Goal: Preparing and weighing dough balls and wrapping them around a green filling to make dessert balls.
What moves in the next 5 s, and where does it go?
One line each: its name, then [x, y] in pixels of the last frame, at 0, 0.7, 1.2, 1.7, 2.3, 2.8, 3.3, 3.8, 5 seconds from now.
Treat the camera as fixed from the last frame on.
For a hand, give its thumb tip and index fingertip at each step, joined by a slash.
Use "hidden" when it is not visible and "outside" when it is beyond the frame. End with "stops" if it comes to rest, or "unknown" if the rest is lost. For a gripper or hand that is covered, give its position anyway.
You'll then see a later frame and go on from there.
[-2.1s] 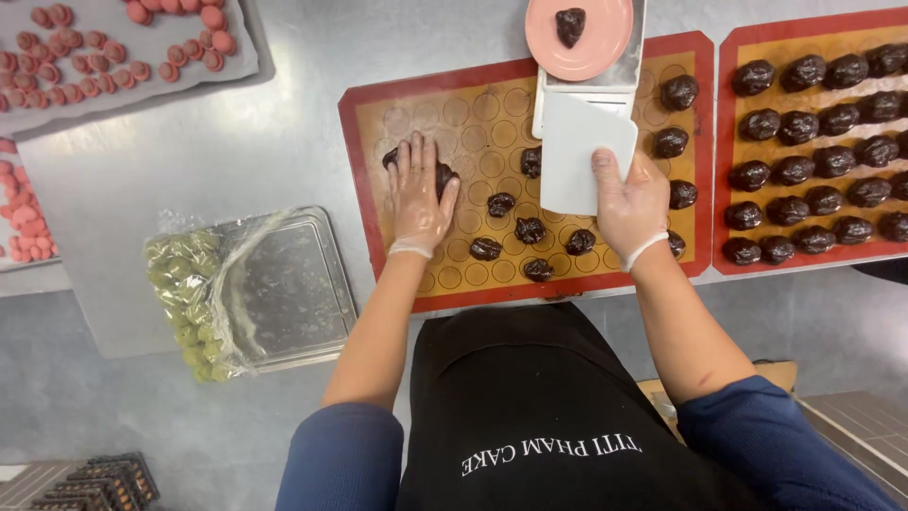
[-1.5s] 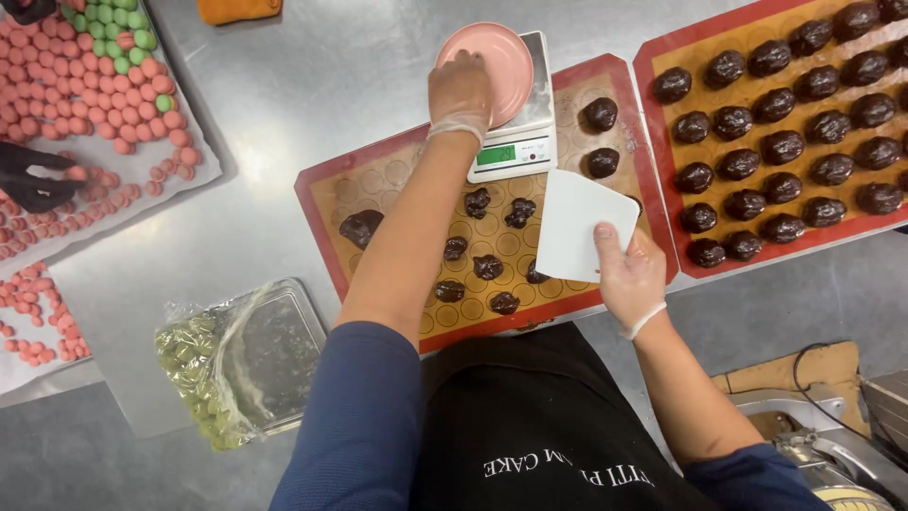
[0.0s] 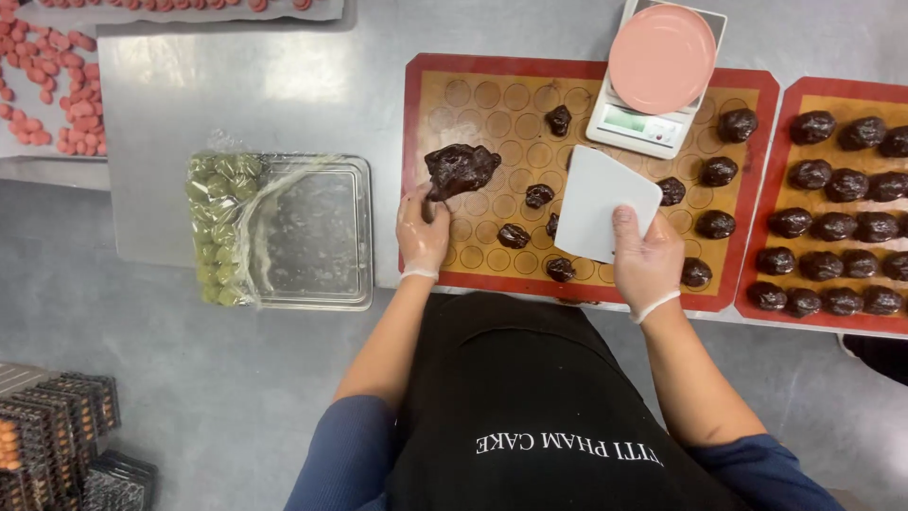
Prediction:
white plastic dough scraper: [603, 203] [440, 196] [415, 165] [459, 226] [439, 223] [613, 280] [593, 246] [563, 244] [448, 182]
large lump of dark chocolate dough: [461, 169] [444, 171] [450, 161] [450, 181] [450, 181] [450, 181] [446, 182] [474, 143] [480, 136]
small piece of dark chocolate dough: hidden hidden [424, 195] [435, 224] [389, 221] [652, 71] [659, 62] stops
left hand: [441, 201]/[429, 186] [433, 210]/[428, 201] [440, 218]/[427, 202] [444, 232]/[435, 214] [397, 228]/[380, 201] [642, 86]/[637, 70] [444, 192]/[399, 176] [456, 126]/[447, 121] [452, 199]/[456, 214]
right hand: [621, 207]/[619, 204] [447, 209]/[466, 216] [424, 172]/[439, 179] [468, 241]/[483, 249] [449, 236]/[465, 244] [622, 293]/[624, 302] [613, 254]/[610, 257] [577, 254]/[577, 254] [456, 195]/[473, 204]

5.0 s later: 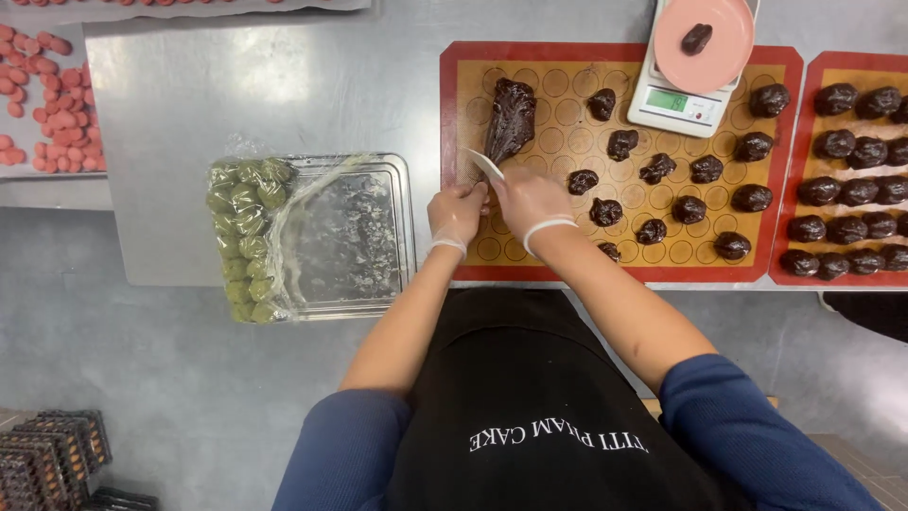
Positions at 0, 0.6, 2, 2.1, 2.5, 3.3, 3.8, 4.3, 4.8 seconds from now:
white plastic dough scraper: [485, 165] [540, 216] [603, 204] [602, 205] [590, 206] [488, 177] [635, 218] [706, 238] [721, 211]
large lump of dark chocolate dough: [511, 118] [515, 119] [483, 127] [485, 126] [489, 125] [492, 117] [492, 117] [492, 117] [502, 121]
tiny scrap of dark chocolate dough: hidden hidden hidden hidden hidden [448, 186] [617, 102] hidden hidden
left hand: [484, 183]/[486, 199] [463, 189]/[460, 170] [464, 167]/[450, 161] [463, 171]/[449, 166] [465, 172]/[454, 165] [434, 190]/[429, 188] [614, 101]/[615, 81] [707, 38]/[698, 26] [526, 139]/[484, 100]
right hand: [495, 178]/[510, 187] [550, 223]/[561, 233] [617, 214]/[612, 217] [616, 214]/[609, 211] [604, 213]/[603, 217] [502, 192]/[509, 197] [646, 226]/[645, 236] [718, 246]/[701, 256] [734, 221]/[719, 237]

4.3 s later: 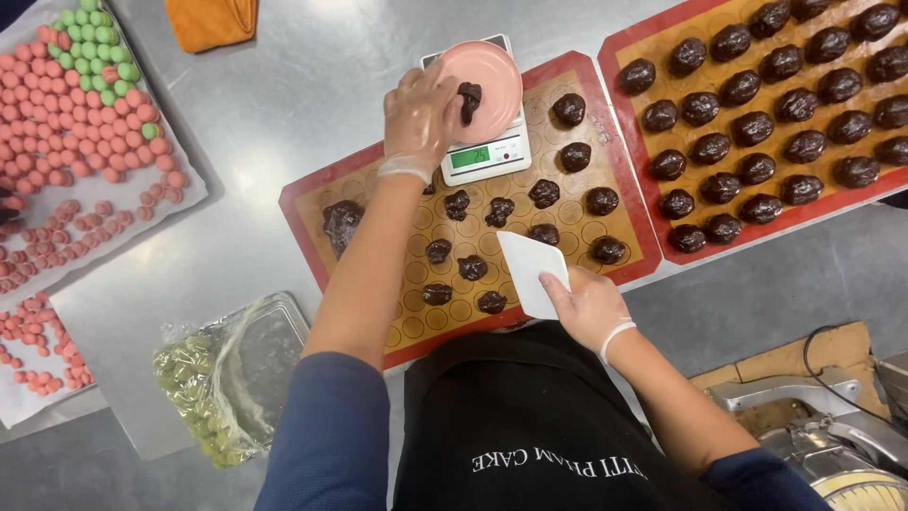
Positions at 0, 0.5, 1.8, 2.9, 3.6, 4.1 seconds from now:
white plastic dough scraper: [533, 273] [530, 247] [482, 261] [329, 178] stops
small piece of dark chocolate dough: [468, 101] [468, 101] [341, 250] [315, 431] [296, 458] [292, 417]
green filling ball: hidden hidden hidden [227, 341] [255, 326] [267, 348]
clear plastic wrap: [217, 386] [217, 386] [217, 386] [231, 377] [239, 357] [218, 392]
left hand: [454, 102]/[448, 91] [371, 237]/[324, 223] [309, 231]/[347, 223] [289, 439]/[310, 409] [271, 465]/[284, 451] [287, 421]/[274, 403]
right hand: [543, 277]/[550, 281] [542, 253]/[555, 260] [491, 260]/[503, 250] [270, 364]/[265, 350] [278, 343]/[280, 315] [288, 396]/[286, 382]

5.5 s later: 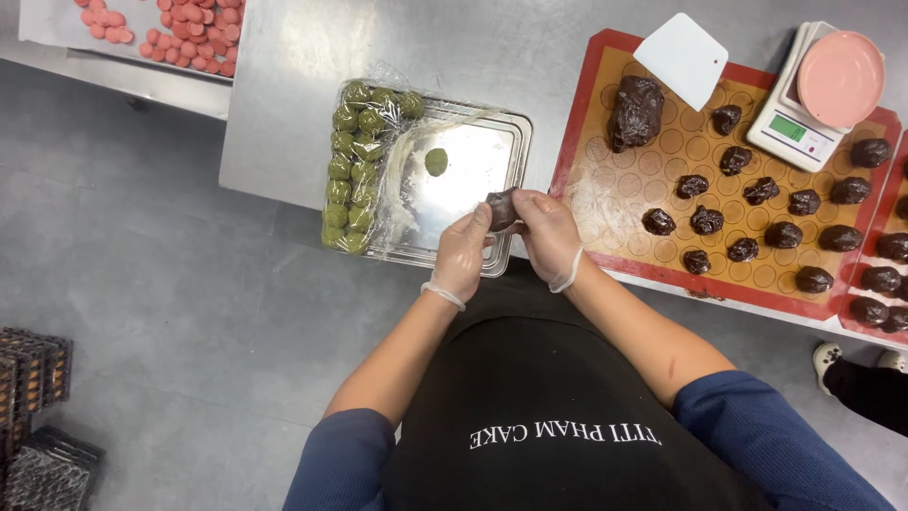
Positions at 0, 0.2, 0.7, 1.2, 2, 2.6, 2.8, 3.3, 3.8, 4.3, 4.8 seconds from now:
small piece of dark chocolate dough: [502, 209] [512, 201] [565, 225] [629, 243] [658, 237] [682, 231] [691, 225] [717, 209] [667, 209] [675, 206] [680, 206]
green filling ball: [436, 162] [436, 162] [428, 156] [614, 220] hidden hidden hidden hidden hidden hidden hidden
left hand: [484, 208]/[505, 211] [472, 212]/[485, 206] [444, 162]/[418, 137] [598, 208]/[622, 200] [679, 228]/[685, 222] [653, 207]/[662, 219] [649, 210]/[663, 226] [684, 181]/[702, 199] [650, 184]/[657, 204] [659, 176]/[687, 189] [667, 185]/[692, 201]
right hand: [518, 198]/[505, 200] [537, 190]/[511, 197] [576, 229]/[568, 205] [630, 258]/[670, 192] [717, 248]/[745, 216] [723, 243]/[782, 199] [639, 230]/[681, 194] [751, 228]/[809, 178] [636, 239]/[713, 169] [655, 217]/[713, 165] [655, 214]/[722, 166]

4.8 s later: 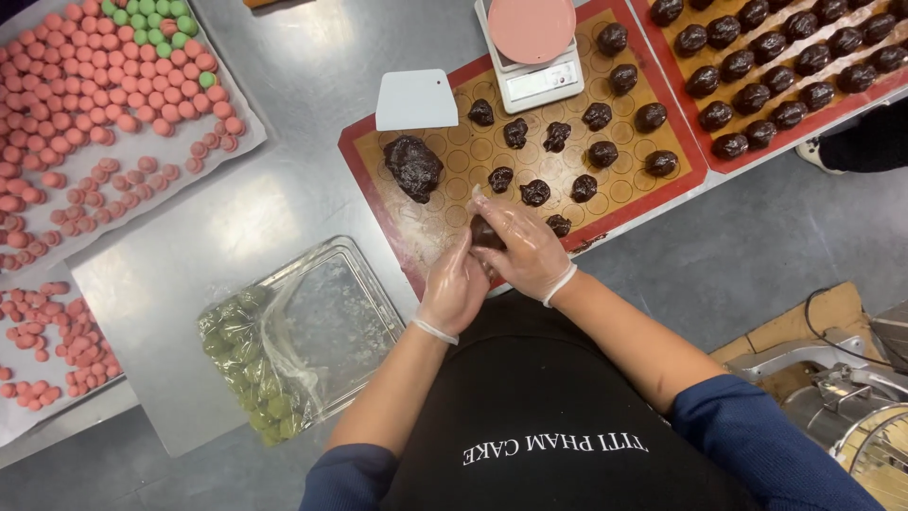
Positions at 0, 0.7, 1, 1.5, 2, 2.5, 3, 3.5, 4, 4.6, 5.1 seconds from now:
white digital kitchen scale: [533, 54] [542, 59] [508, 47] [445, 49] [426, 32] stops
small pink plate: [531, 21] [542, 28] [505, 16] [436, 17] [407, 26] stops
small piece of dark chocolate dough: [487, 233] [429, 255] [424, 260] [403, 272] [429, 256] [459, 237] [461, 245] [459, 236] [464, 245] [474, 243] [469, 223]
left hand: [463, 227]/[498, 216] [406, 251]/[426, 241] [399, 258]/[419, 243] [380, 277]/[397, 257] [417, 241]/[432, 213] [443, 242]/[465, 233] [438, 239]/[466, 224] [435, 233]/[456, 198] [447, 239]/[465, 222] [458, 239]/[485, 222] [419, 209]/[446, 197]
right hand: [477, 250]/[480, 191] [550, 87]/[594, 53] [523, 59]/[553, 27] [462, 49]/[476, 7] [426, 260]/[403, 221] [453, 269]/[447, 203] [450, 285]/[446, 209] [451, 264]/[466, 201] [467, 268]/[450, 209] [472, 251]/[468, 211] [467, 237]/[507, 168]

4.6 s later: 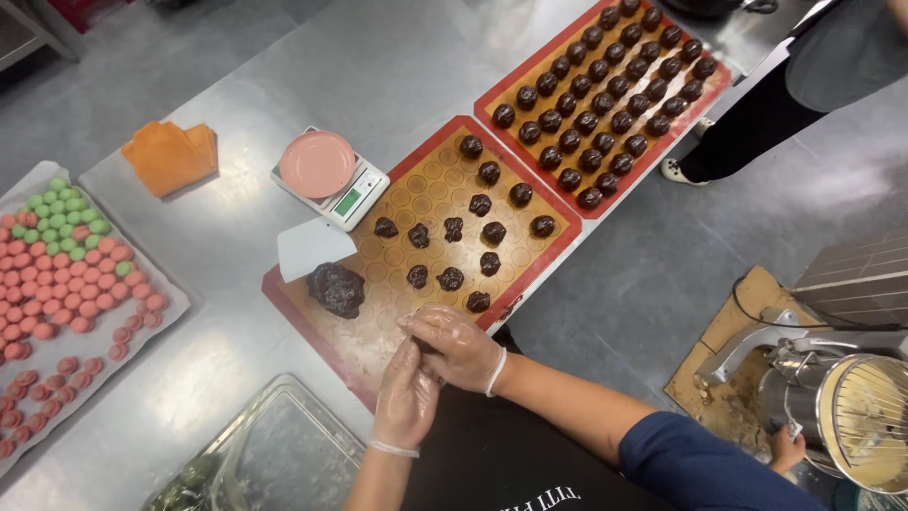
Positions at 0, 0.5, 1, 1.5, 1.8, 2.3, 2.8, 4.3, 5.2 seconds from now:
small piece of dark chocolate dough: [423, 345] [414, 330] [424, 332] [438, 317] [445, 315] [423, 316] [407, 334] [420, 355] [401, 344]
green filling ball: hidden hidden [422, 335] [437, 314] [442, 313] [425, 322] [408, 332] hidden hidden
left hand: [409, 348]/[429, 323] [369, 335]/[391, 315] [385, 340]/[416, 327] [431, 340]/[416, 301] [432, 328]/[435, 296] [413, 320]/[423, 304] [383, 330]/[397, 297] [405, 318]/[422, 315] [372, 326]/[395, 322]
right hand: [423, 353]/[403, 322] [410, 344]/[422, 274] [428, 349]/[424, 301] [443, 342]/[439, 289] [450, 336]/[448, 287] [433, 319]/[432, 307] [421, 329]/[415, 316] [414, 355]/[411, 344] [414, 361]/[395, 340]

